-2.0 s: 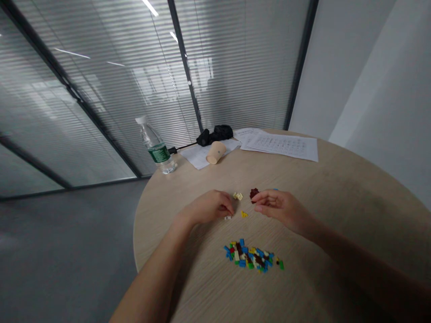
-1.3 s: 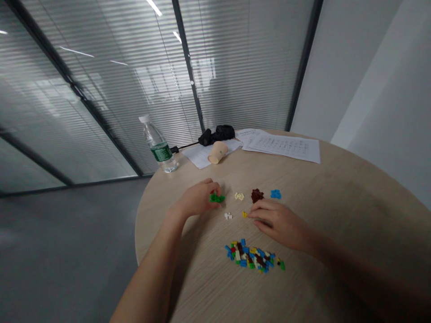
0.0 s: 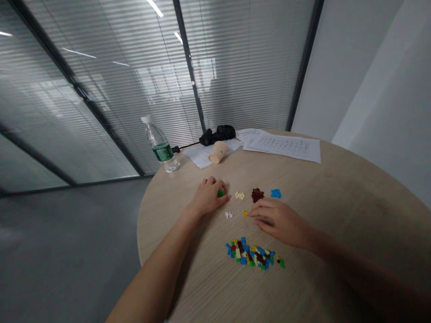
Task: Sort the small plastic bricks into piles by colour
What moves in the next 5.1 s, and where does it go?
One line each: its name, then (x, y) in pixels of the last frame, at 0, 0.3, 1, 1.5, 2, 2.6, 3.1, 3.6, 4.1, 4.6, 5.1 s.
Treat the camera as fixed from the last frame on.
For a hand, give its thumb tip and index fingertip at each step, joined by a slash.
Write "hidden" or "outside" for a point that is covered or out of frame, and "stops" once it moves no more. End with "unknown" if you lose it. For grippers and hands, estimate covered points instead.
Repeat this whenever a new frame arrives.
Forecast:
blue brick: (243, 240) (243, 240) (250, 238) (273, 191) (275, 191) hidden hidden hidden hidden hidden hidden
blue brick: (246, 248) (246, 248) (246, 248) (246, 248) (246, 248) (247, 244) (251, 208) (265, 197) (275, 189) (276, 190) hidden
left hand: (229, 197)/(225, 190) (226, 196)/(225, 192) (231, 190)/(232, 188) (237, 203)/(239, 206) (242, 221)/(246, 222) (243, 248)/(247, 247) (249, 210)/(249, 211) (256, 210)/(254, 211) (251, 203)/(251, 206) (250, 205)/(251, 208) (251, 231)/(255, 230)
right hand: (256, 219)/(249, 220) (256, 221)/(248, 223) (253, 236)/(250, 240) (274, 194)/(273, 195) (278, 189)/(277, 192) (274, 189)/(271, 189) (253, 209)/(255, 213) (254, 210)/(259, 211) (281, 189)/(278, 189) (281, 191)/(277, 193) (282, 188)/(279, 190)

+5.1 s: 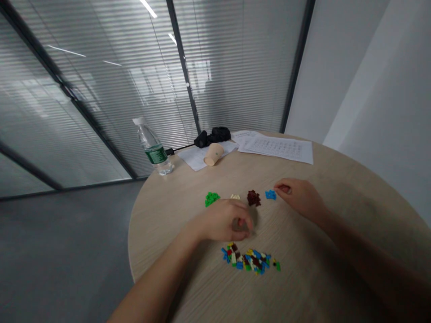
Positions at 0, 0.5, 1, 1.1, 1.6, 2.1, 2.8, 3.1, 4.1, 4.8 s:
small yellow brick: (250, 251) (250, 251) (251, 251) (251, 251) (249, 210) (250, 205) (244, 214) (244, 215) hidden hidden
yellow brick: hidden hidden hidden hidden (248, 254) (248, 254) (248, 254) (248, 254) (247, 243) (242, 219)
left hand: (247, 235)/(251, 234) (248, 253)/(253, 255) (247, 255)/(250, 256) (247, 255)/(249, 256) (246, 213)/(249, 215) (246, 204)/(249, 205) (240, 203)/(242, 203) (241, 213)/(243, 215) (239, 240)/(246, 245) (236, 221)/(239, 222)
right hand: (277, 190)/(274, 192) (265, 200)/(263, 202) (264, 202)/(262, 206) (264, 203)/(262, 206) (256, 205)/(255, 205) (252, 210)/(251, 208) (250, 214)/(243, 216) (251, 216)/(245, 219) (255, 211)/(249, 213) (253, 218)/(247, 220)

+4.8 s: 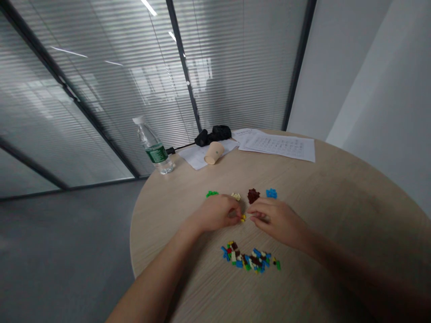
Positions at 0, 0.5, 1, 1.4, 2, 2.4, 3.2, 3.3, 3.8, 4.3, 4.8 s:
yellow brick: (230, 241) (230, 241) (231, 241) (231, 241) (239, 220) (239, 220) (240, 219) (240, 219) (241, 218) hidden hidden
left hand: (237, 219)/(240, 221) (234, 210)/(236, 210) (228, 241)/(235, 242) (227, 242)/(233, 245) (233, 222)/(237, 225) (236, 217)/(238, 220) (236, 222)/(235, 213) (237, 223)/(236, 213) (235, 220)/(234, 215) (236, 217)/(235, 214) (239, 222)/(236, 216)
right hand: (254, 216)/(248, 219) (243, 221)/(237, 218) (248, 217)/(242, 217) (248, 218)/(243, 219) (251, 214)/(246, 216) (252, 214)/(246, 217) (251, 219)/(245, 222) (250, 219)/(244, 221) (248, 222)/(242, 219) (244, 221)/(239, 218) (249, 218)/(244, 220)

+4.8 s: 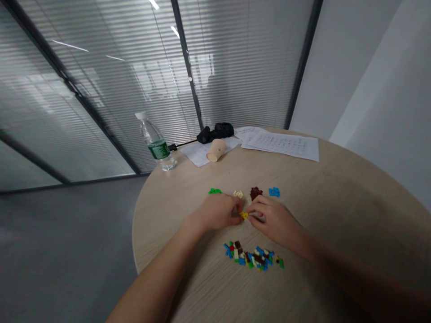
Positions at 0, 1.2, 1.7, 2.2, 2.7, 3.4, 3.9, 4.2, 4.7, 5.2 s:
blue brick: (259, 249) (257, 248) (263, 212) (275, 188) (275, 188) hidden hidden hidden hidden hidden
cream brick: hidden hidden hidden hidden (257, 252) (258, 252) (254, 236) (238, 198) (235, 193) (234, 194)
left hand: (241, 220)/(238, 214) (237, 212)/(236, 210) (238, 213)/(237, 211) (241, 217)/(242, 218) (240, 218)/(243, 220) (252, 252)/(257, 255) (247, 235)/(252, 238) (234, 200)/(235, 201) (231, 193)/(230, 193) (229, 190)/(228, 190)
right hand: (251, 216)/(246, 218) (261, 251)/(253, 247) (269, 215)/(265, 212) (277, 190)/(276, 189) (275, 190)/(275, 188) (262, 214)/(258, 216) (259, 219)/(257, 221) (260, 213)/(255, 212) (261, 215)/(258, 217) (258, 235)/(257, 238)

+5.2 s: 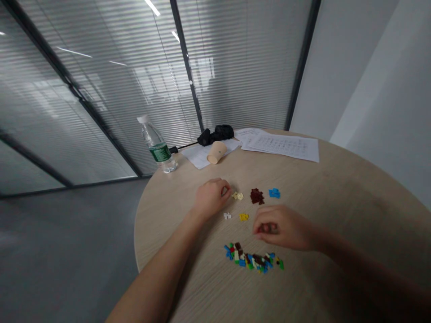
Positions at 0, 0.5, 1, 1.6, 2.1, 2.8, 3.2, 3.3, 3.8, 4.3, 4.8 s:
small brown brick: (257, 257) (257, 258) (253, 232) (261, 194) (260, 194) hidden hidden hidden hidden hidden hidden
left hand: (229, 191)/(228, 192) (232, 193)/(231, 193) (233, 194)/(233, 195) (238, 197)/(240, 194) (239, 197)/(239, 197) (241, 236)/(247, 238) (234, 247)/(242, 249) (235, 249)/(242, 251) (237, 248)/(242, 247) (236, 246)/(240, 247) (238, 246)/(249, 249)
right hand: (259, 236)/(257, 240) (261, 264)/(252, 262) (256, 227)/(253, 232) (266, 195)/(263, 198) (265, 196)/(262, 199) (260, 217)/(257, 220) (256, 226)/(252, 230) (256, 224)/(253, 228) (255, 222)/(252, 225) stops

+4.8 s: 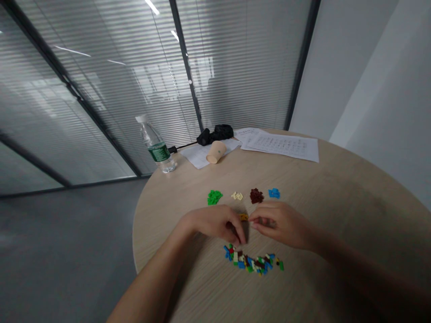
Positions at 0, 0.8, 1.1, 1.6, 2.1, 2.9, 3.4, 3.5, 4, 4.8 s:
long brown brick: (241, 242) (253, 206) (255, 202) (265, 187) (256, 191) (255, 192) hidden hidden hidden hidden
green brick: (231, 246) (231, 246) (231, 246) (231, 246) (231, 246) (231, 246) (232, 246) (232, 247) (217, 193) (216, 193)
left hand: (238, 246)/(248, 249) (251, 206)/(252, 205) (255, 204)/(255, 205) (244, 196)/(250, 194) (241, 194)/(245, 195) (240, 216)/(245, 217) (230, 249)/(236, 252) (229, 249)/(236, 253) (219, 199)/(222, 201) (213, 190)/(213, 192)
right hand: (254, 225)/(251, 225) (251, 212)/(251, 215) (253, 206)/(249, 207) (267, 190)/(264, 191) (260, 191)/(258, 192) (260, 193)/(255, 195) (254, 217)/(251, 223) (254, 218)/(251, 223) (256, 217)/(252, 222) (260, 240)/(260, 245)

